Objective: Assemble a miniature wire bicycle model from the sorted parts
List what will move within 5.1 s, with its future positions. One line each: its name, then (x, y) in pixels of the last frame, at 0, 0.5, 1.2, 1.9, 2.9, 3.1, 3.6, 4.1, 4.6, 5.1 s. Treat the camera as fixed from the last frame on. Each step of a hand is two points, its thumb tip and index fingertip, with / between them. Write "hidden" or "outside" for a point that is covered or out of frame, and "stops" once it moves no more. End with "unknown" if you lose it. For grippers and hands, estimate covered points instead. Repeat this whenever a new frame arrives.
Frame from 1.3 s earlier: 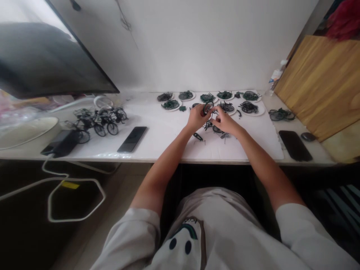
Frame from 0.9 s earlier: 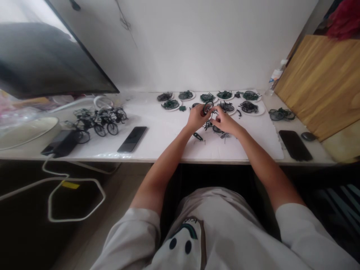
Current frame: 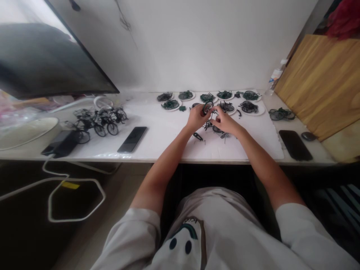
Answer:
right hand: (210, 121)/(211, 112) (210, 121)/(210, 112) (210, 121)/(210, 112) (210, 122)/(210, 112) (210, 120)/(210, 112) (211, 119)/(210, 112) (218, 115)/(211, 107) (216, 108)/(216, 95) (212, 111)/(210, 112) (214, 107)/(219, 109)

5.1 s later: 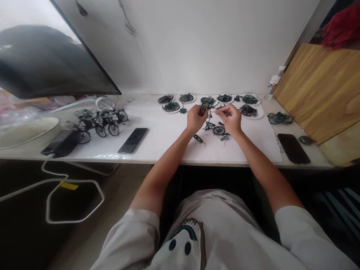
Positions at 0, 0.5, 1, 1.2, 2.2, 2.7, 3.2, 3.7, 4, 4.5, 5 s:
miniature bicycle wheel and fork assembly: (204, 110) (205, 111) (204, 112) (206, 111) (211, 111) stops
left hand: (207, 111)/(204, 114) (208, 112)/(204, 116) (208, 112)/(204, 116) (209, 112)/(208, 113) (211, 113)/(211, 111) (212, 112)/(213, 106) stops

